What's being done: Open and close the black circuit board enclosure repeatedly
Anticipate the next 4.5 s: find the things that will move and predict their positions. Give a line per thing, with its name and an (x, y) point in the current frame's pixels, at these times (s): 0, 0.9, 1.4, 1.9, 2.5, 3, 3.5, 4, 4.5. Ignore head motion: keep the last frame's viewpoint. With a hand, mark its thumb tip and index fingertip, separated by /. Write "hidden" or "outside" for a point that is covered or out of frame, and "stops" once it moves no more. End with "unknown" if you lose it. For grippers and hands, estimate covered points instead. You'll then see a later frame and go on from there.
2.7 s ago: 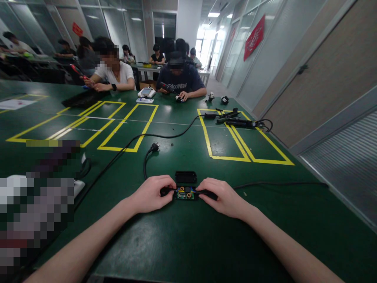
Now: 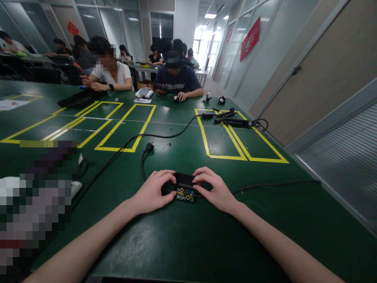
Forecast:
black enclosure lid: (184, 180) (185, 188) (185, 193) (184, 191) (187, 194) (187, 194) (183, 190) (187, 191) (187, 193)
left hand: (173, 192)/(175, 186) (174, 194)/(179, 186) (175, 200)/(179, 193) (178, 199)/(178, 191) (185, 200)/(182, 194) (185, 198)/(187, 192) (185, 193)/(177, 196) (187, 198)/(183, 190) (186, 199)/(183, 192)
right hand: (195, 185)/(192, 185) (195, 192)/(188, 188) (195, 202)/(187, 198) (193, 199)/(183, 189) (190, 200)/(185, 191) (191, 198)/(188, 193) (195, 195)/(186, 196) (190, 199)/(188, 190) (192, 201)/(186, 192)

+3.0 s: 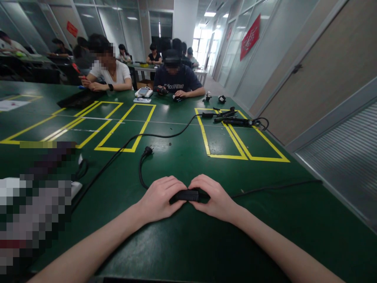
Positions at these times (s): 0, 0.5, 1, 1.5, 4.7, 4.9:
black enclosure lid: (188, 194) (184, 190) (188, 191) (187, 193) (267, 151) (268, 152)
black enclosure base: (188, 199) (186, 195) (188, 196) (187, 197) (260, 160) (260, 160)
left hand: (185, 198)/(188, 192) (186, 193)/(178, 196) (187, 198)/(183, 190) (186, 199)/(184, 191) (183, 200)/(189, 196) (183, 200)/(189, 196)
right hand: (192, 198)/(189, 192) (196, 195)/(187, 196) (191, 199)/(189, 190) (193, 201)/(186, 192) (269, 151)/(268, 152) (273, 151)/(273, 154)

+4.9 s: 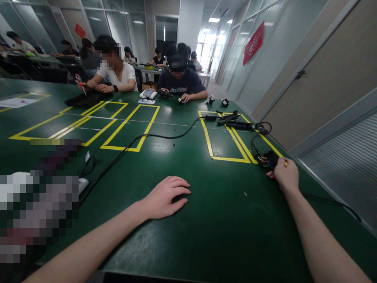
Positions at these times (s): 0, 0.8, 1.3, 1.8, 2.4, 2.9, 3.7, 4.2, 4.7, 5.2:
green circuit board with black cords: (265, 160) (247, 162) (235, 163) (189, 211) (190, 200) (189, 200) (189, 198) (187, 197) (189, 195) (186, 193)
black enclosure lid: (271, 156) hidden hidden hidden (181, 175) (188, 183) stops
black enclosure base: (263, 164) (241, 164) (225, 165) (192, 228) (187, 215) (187, 215) (187, 215) (187, 215) (187, 215) (186, 211)
left hand: (186, 201)/(192, 197) (186, 201)/(191, 198) (186, 201)/(191, 197) (195, 229)/(191, 202) (186, 221)/(192, 184) (184, 217)/(187, 191) (188, 217)/(184, 196) (191, 212)/(185, 194) (179, 195)/(180, 195) (178, 191)/(176, 192)

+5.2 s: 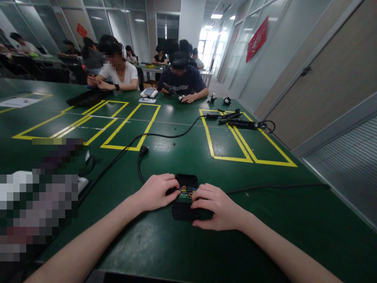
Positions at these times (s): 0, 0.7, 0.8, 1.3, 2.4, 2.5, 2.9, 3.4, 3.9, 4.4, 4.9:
green circuit board with black cords: (187, 193) (186, 191) (187, 192) (187, 192) (191, 203) (190, 203) (189, 195) stops
black enclosure base: (186, 211) (187, 205) (188, 206) (188, 206) (189, 210) (189, 210) (188, 200) stops
left hand: (178, 191)/(176, 192) (175, 191)/(176, 190) (175, 191)/(176, 191) (175, 192)/(177, 192) (173, 203)/(176, 204) (172, 202)/(175, 204) (172, 195)/(176, 195) (171, 195)/(174, 194) (172, 194)/(174, 194) (175, 192)/(176, 195) (177, 191)/(175, 197)
right hand: (191, 224)/(193, 211) (198, 195)/(191, 180) (197, 196)/(190, 181) (197, 199)/(190, 184) (205, 198)/(207, 202) (204, 198)/(206, 203) (204, 194)/(203, 198) (204, 194)/(199, 194) (204, 194)/(197, 192) (202, 193)/(198, 194) (202, 195)/(199, 200)

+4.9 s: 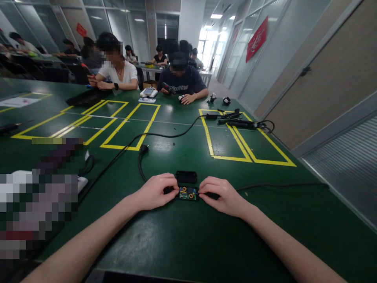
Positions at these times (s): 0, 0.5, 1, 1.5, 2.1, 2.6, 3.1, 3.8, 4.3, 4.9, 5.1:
black enclosure lid: (187, 177) (187, 177) (188, 181) (188, 183) (189, 183) (189, 190) (190, 192) (189, 192) (191, 194) stops
left hand: (176, 190)/(175, 196) (174, 180)/(178, 175) (176, 183)/(180, 183) (177, 181)/(182, 174) (171, 182)/(182, 180) (172, 181)/(183, 181) (180, 194)/(185, 189) (181, 201)/(183, 192) (189, 203)/(181, 197) (190, 203)/(188, 195) (191, 202)/(190, 194)
right hand: (201, 194)/(198, 199) (205, 181)/(196, 172) (199, 185)/(193, 176) (200, 184)/(195, 180) (204, 180)/(197, 179) (205, 181)/(197, 182) (200, 200)/(195, 194) (197, 202)/(191, 192) (194, 201)/(192, 194) (194, 203)/(188, 194) (195, 201)/(189, 193)

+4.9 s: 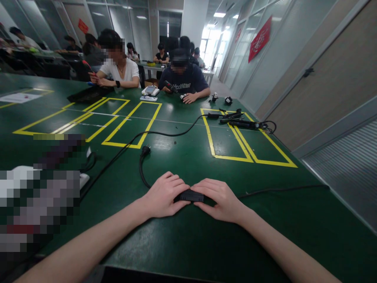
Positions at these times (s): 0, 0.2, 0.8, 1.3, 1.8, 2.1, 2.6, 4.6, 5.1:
black enclosure lid: (191, 194) (193, 194) (188, 191) (190, 190) (189, 190) (195, 182) (265, 148) hidden hidden
black enclosure base: (191, 200) (193, 199) (190, 197) (190, 197) (191, 196) (195, 188) (265, 153) hidden (264, 163)
left hand: (190, 201)/(189, 194) (191, 201)/(191, 192) (194, 202)/(188, 190) (192, 198)/(186, 189) (191, 199)/(185, 191) (188, 190)/(189, 176) (189, 200)/(194, 196) (190, 200)/(191, 203) (191, 201)/(190, 204)
right hand: (195, 202)/(188, 193) (196, 200)/(190, 191) (199, 198)/(190, 194) (194, 199)/(190, 187) (193, 201)/(187, 188) (201, 189)/(191, 175) (260, 150)/(264, 141) unknown

